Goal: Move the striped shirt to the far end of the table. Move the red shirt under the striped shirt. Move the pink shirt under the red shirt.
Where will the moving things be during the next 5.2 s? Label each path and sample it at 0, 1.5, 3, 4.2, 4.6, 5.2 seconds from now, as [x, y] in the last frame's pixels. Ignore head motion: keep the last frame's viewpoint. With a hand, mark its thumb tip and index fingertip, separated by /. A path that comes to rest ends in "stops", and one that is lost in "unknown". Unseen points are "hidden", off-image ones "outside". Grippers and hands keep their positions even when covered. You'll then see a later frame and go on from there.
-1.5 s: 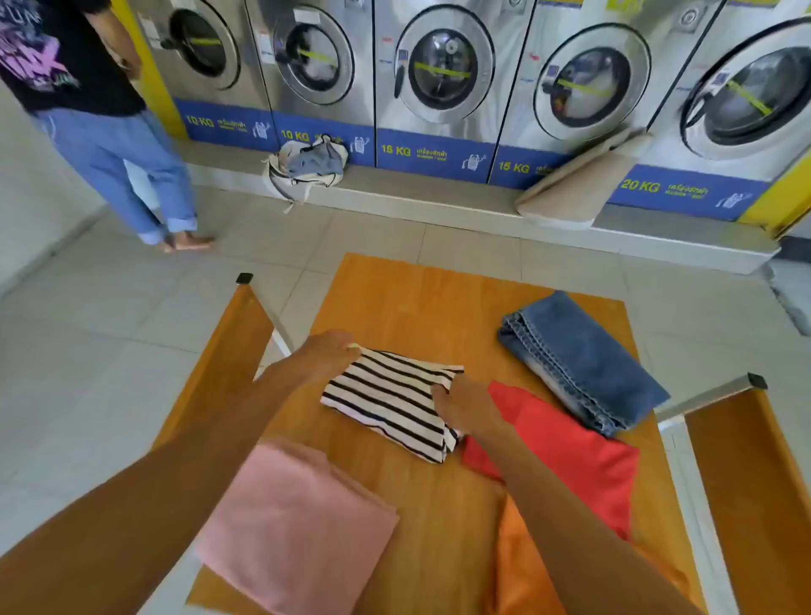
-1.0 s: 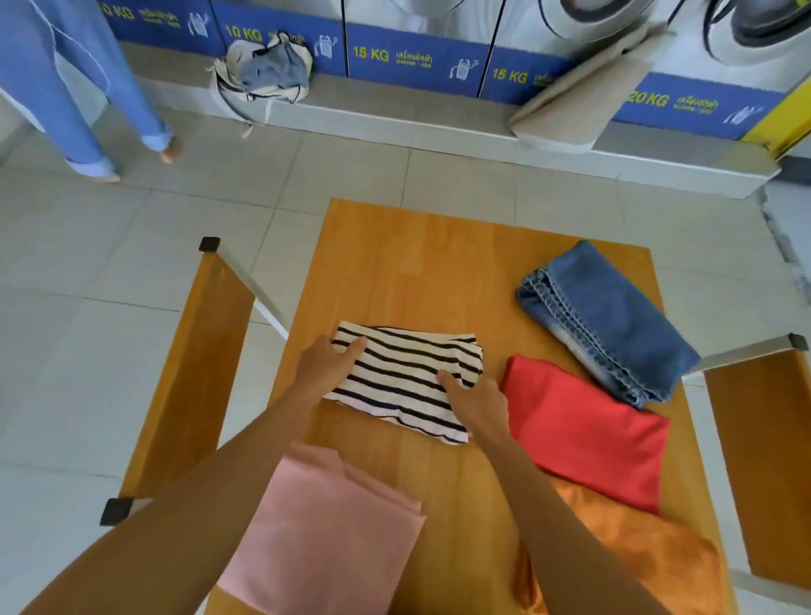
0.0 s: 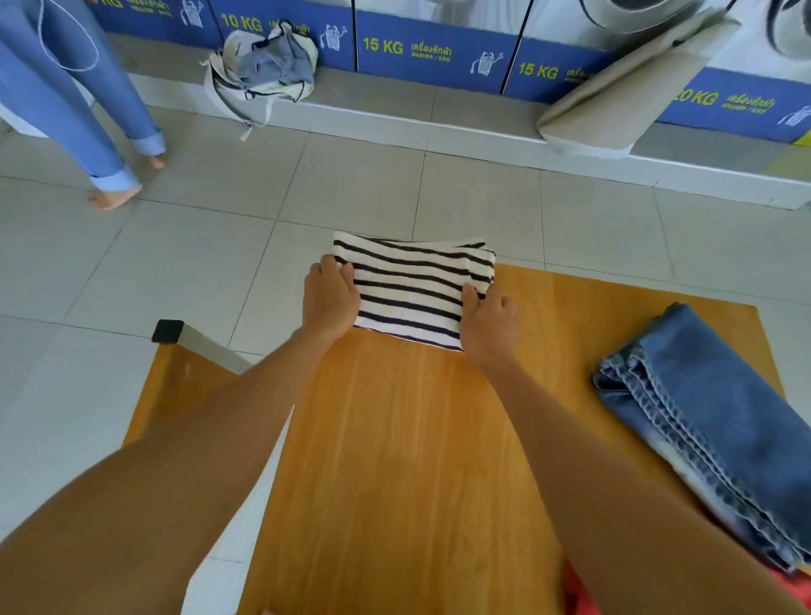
red shirt: [585, 596] [695, 598] [413, 421] [412, 428] stops
pink shirt: outside outside outside outside outside [401, 579]
left hand: [344, 263]/[337, 265] [660, 578]/[588, 541] [322, 390]/[326, 389] outside outside/[293, 613] [298, 520]/[282, 515]
right hand: [471, 286]/[482, 287] outside [498, 403]/[508, 394] outside outside [489, 532]/[500, 517]

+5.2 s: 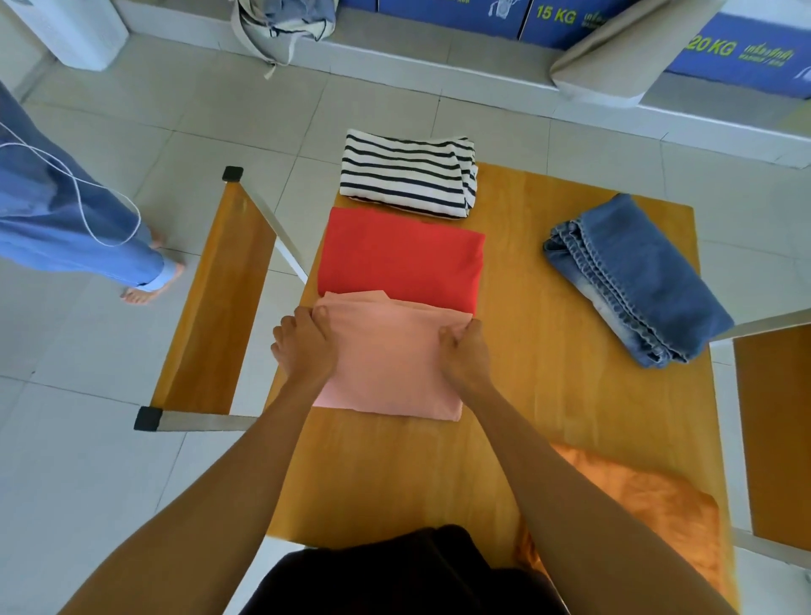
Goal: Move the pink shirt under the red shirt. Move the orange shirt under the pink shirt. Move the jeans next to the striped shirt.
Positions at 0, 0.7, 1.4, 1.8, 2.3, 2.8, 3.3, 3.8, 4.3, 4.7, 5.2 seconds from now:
orange shirt: [640, 520] [640, 520] [623, 535] [593, 528] [467, 495] [354, 466] [361, 466] [358, 454] [353, 468] stops
left hand: [319, 308]/[307, 316] [325, 322]/[306, 311] [579, 487]/[524, 464] [560, 479]/[540, 487] [410, 458]/[391, 453] [276, 430]/[268, 436] [292, 432]/[280, 412] [373, 476]/[361, 423] [428, 434]/[429, 389] [537, 338]/[532, 308] [602, 241]/[597, 222]
right hand: [450, 328]/[461, 328] [446, 339]/[470, 326] [701, 493]/[720, 491] [663, 506]/[676, 517] [542, 461]/[556, 471] [421, 435]/[437, 433] [427, 437]/[431, 460] [431, 439]/[426, 452] [475, 427]/[475, 424] [617, 370]/[610, 368] [664, 327]/[703, 325]

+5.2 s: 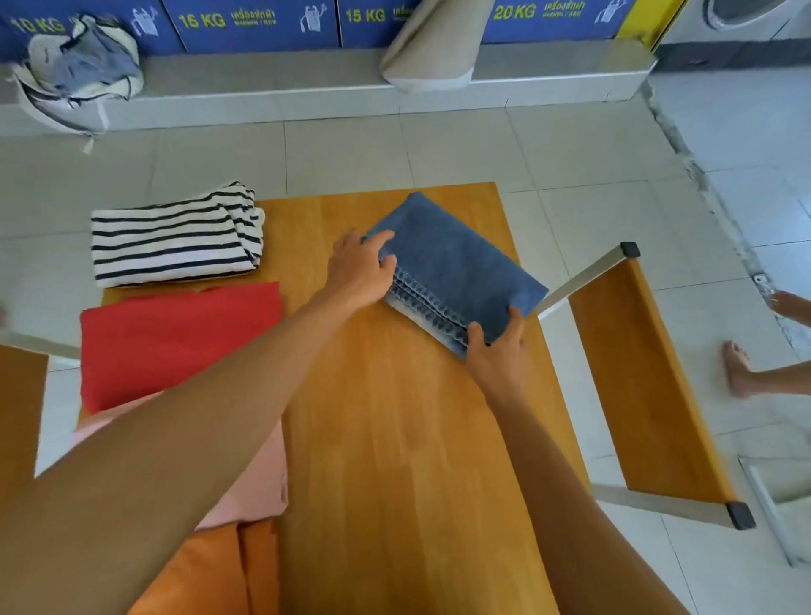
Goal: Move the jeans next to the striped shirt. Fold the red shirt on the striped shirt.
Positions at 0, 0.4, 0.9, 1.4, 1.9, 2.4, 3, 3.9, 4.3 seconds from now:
red shirt: [177, 340] [177, 340] [177, 340] [177, 340] [177, 340] [177, 340] [179, 346] [188, 337] [105, 219]
folded blue jeans: [452, 271] [404, 243] [344, 218] [341, 218] stops
left hand: [391, 254]/[387, 233] [354, 270]/[337, 242] [303, 256]/[279, 231] [288, 262]/[262, 227] [190, 305]/[156, 272] [70, 360]/[48, 339] [96, 338]/[100, 353] [98, 320]/[110, 333] outside/[3, 214]
right hand: [477, 322]/[515, 305] [448, 277]/[470, 241] [396, 236]/[404, 200] [407, 224]/[424, 195] [327, 256]/[338, 230] [220, 308]/[243, 292] [244, 325]/[283, 328] [251, 302]/[266, 325] [198, 170]/[208, 209]

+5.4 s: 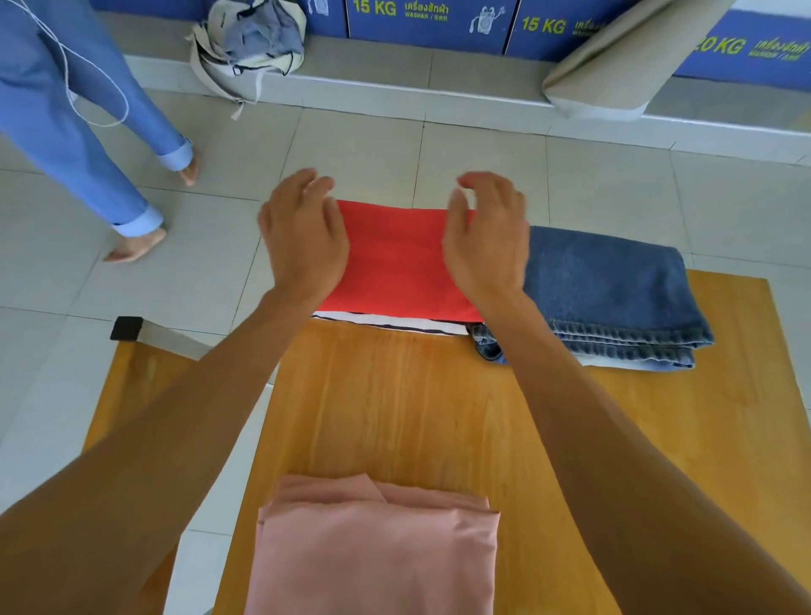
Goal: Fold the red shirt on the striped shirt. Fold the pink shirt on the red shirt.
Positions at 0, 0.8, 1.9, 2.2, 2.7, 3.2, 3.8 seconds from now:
pink shirt: [374, 558] [374, 558] [377, 538] [380, 530] [387, 392] [384, 266] [390, 250]
left hand: [324, 197]/[327, 180] [323, 293]/[312, 261] [273, 516]/[270, 491] [272, 500]/[275, 467] [244, 334]/[263, 325] [290, 196]/[304, 233] [297, 188]/[308, 223]
right hand: [462, 192]/[461, 178] [456, 280]/[462, 264] [463, 524]/[465, 540] [470, 499]/[473, 527] [496, 338]/[496, 383] [477, 210]/[467, 241] [485, 198]/[476, 238]

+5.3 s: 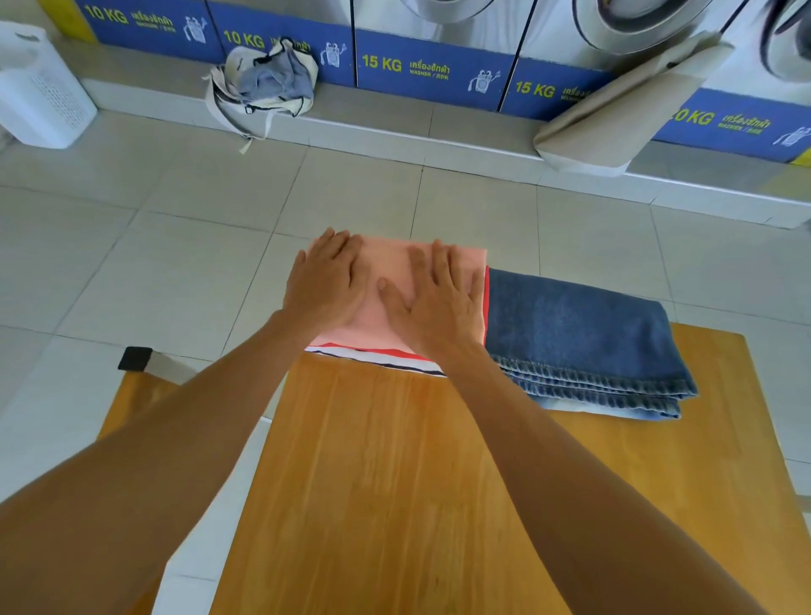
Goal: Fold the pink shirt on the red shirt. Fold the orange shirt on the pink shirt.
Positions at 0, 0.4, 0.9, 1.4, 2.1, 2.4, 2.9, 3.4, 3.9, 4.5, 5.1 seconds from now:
pink shirt: [393, 292] [389, 295] [367, 352] stops
orange shirt: outside outside outside outside outside outside outside outside [390, 589] [403, 281] [396, 287]
left hand: [360, 258]/[356, 236] [360, 254]/[354, 234] [301, 461]/[309, 428] outside outside outside outside outside [284, 497]/[286, 488] [313, 198]/[315, 216] [314, 227]/[308, 233]
right hand: [388, 281]/[419, 247] [388, 276]/[436, 245] [404, 493]/[439, 458] outside outside outside outside outside [511, 522]/[507, 545] [514, 230]/[501, 257] [490, 250]/[487, 272]

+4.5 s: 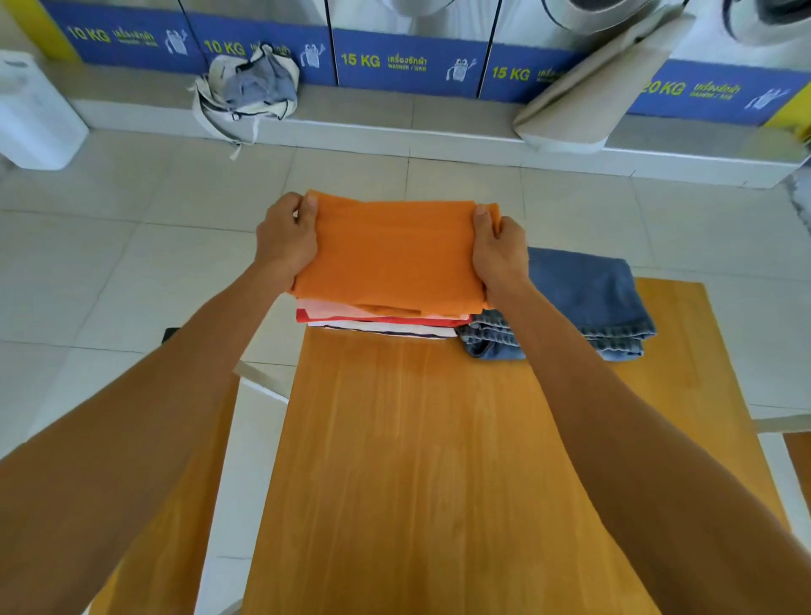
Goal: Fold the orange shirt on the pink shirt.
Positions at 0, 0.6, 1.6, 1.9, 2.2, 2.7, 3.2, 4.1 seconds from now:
orange shirt: [394, 255] [389, 263] [396, 264] [401, 263] [390, 264] [389, 264] stops
left hand: [312, 191]/[314, 206] [313, 217]/[308, 224] [348, 235]/[337, 211] [352, 208]/[334, 183] [439, 258]/[421, 227] [426, 259]/[403, 223] [342, 237]/[336, 213] [335, 237]/[330, 219]
right hand: [484, 204]/[477, 229] [468, 224]/[468, 245] [492, 241]/[495, 242] [499, 212]/[492, 230] [464, 223]/[465, 238] [449, 217]/[452, 216] [394, 255]/[411, 222] [444, 252]/[458, 228]

